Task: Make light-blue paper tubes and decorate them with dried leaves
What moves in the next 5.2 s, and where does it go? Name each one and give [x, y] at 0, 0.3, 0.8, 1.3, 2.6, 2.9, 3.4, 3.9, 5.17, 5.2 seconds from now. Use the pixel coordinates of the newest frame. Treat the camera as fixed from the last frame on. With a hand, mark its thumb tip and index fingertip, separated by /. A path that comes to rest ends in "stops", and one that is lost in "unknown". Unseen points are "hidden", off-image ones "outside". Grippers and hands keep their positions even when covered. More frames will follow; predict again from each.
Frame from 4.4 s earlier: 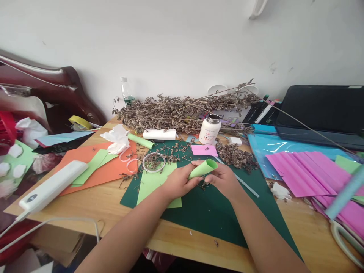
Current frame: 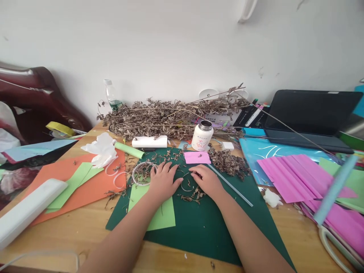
left hand: [181, 179]/[178, 167] [181, 179]/[182, 170] [184, 182]/[184, 172] [187, 185]/[188, 177] [180, 175]/[182, 175] [184, 180]/[186, 173] [187, 185]/[186, 185] [182, 174]/[183, 177] stops
right hand: [194, 173]/[189, 171] [199, 171]/[193, 167] [198, 177]/[199, 176] [199, 170]/[198, 170] [193, 175]/[191, 176] [199, 169]/[197, 167] [198, 171]/[192, 165] [194, 173]/[191, 174] [237, 158]/[235, 155] [238, 158]/[237, 154]

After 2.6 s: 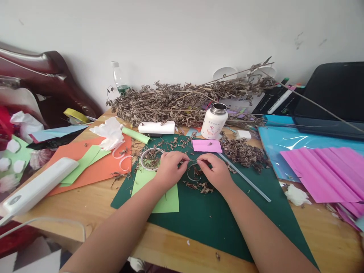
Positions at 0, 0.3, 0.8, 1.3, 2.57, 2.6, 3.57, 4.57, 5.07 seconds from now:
left hand: [186, 161]/[188, 162] [190, 166]/[192, 160] [193, 171]/[192, 172] [188, 160]/[188, 163] [185, 159]/[185, 161] [185, 159]/[186, 161] [181, 154]/[181, 157] [188, 161]/[187, 167] [188, 162]/[186, 169]
right hand: [200, 161]/[197, 162] [208, 156]/[205, 154] [205, 158]/[200, 152] [201, 159]/[198, 161] [254, 145]/[252, 142] [255, 145]/[254, 141] [200, 164]/[200, 167] outside unknown

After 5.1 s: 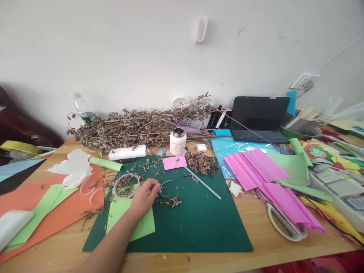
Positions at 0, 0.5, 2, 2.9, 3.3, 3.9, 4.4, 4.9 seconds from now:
left hand: [160, 185]/[160, 191] [154, 181]/[155, 181] [163, 186]/[162, 193] [164, 185]/[163, 189] [163, 187]/[168, 187] [169, 194]/[173, 191] [166, 188]/[167, 194] [169, 191]/[169, 196]

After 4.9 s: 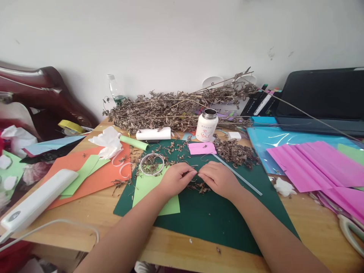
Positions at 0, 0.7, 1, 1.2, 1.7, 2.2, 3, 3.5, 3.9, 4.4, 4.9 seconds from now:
small dried leaf sprig: hidden hidden hidden hidden [203, 193] [203, 193] [203, 171] [204, 172] stops
left hand: [196, 172]/[195, 178] [188, 165]/[178, 175] [214, 165]/[210, 171] [235, 147]/[238, 144] [149, 194]/[150, 190] [192, 204]/[191, 189] [201, 175]/[206, 168] [202, 172]/[201, 178] [200, 174]/[198, 176] [212, 178]/[205, 171] [203, 173]/[204, 174]
right hand: [200, 174]/[200, 178] [239, 150]/[248, 164] [263, 148]/[259, 154] [258, 152]/[255, 158] [217, 159]/[221, 166] [206, 179]/[199, 174] [207, 171]/[203, 159] [208, 171]/[203, 166] [213, 163]/[210, 159] [212, 165]/[210, 157] [209, 166]/[208, 160]

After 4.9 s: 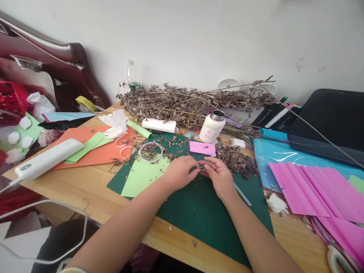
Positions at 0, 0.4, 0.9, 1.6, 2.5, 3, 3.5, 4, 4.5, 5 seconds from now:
small dried leaf sprig: [201, 170] [200, 169] [200, 167] [201, 167] [194, 158] [206, 168] [209, 170] [222, 168] stops
left hand: [197, 170]/[198, 171] [197, 169]/[196, 169] [199, 168]/[198, 175] [196, 167]/[195, 173] [192, 158]/[189, 164] [201, 170]/[199, 176] [203, 172]/[201, 177] [205, 175]/[204, 178] [204, 174]/[203, 177] [200, 168]/[198, 172]
right hand: [204, 164]/[204, 159] [209, 163]/[208, 158] [210, 164]/[209, 159] [205, 167]/[204, 168] [234, 162]/[236, 151] [215, 171]/[211, 170] [219, 171]/[216, 174] [221, 176]/[222, 165] [225, 178]/[218, 168] [224, 167]/[223, 162]

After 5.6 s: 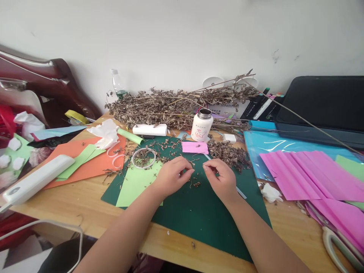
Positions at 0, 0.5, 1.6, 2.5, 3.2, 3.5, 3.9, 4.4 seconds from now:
small dried leaf sprig: [203, 166] [197, 169] [196, 175] [196, 175] [197, 172] stops
left hand: [192, 171]/[191, 173] [190, 173]/[191, 175] [190, 178]/[191, 181] [191, 178]/[192, 182] [191, 177]/[192, 181] [193, 174]/[192, 178] stops
right hand: [206, 166]/[203, 167] [202, 171]/[198, 168] [201, 175]/[198, 175] [201, 175]/[198, 176] [202, 174]/[200, 172] [206, 170]/[205, 171] [214, 172]/[214, 175] [217, 172]/[216, 177]

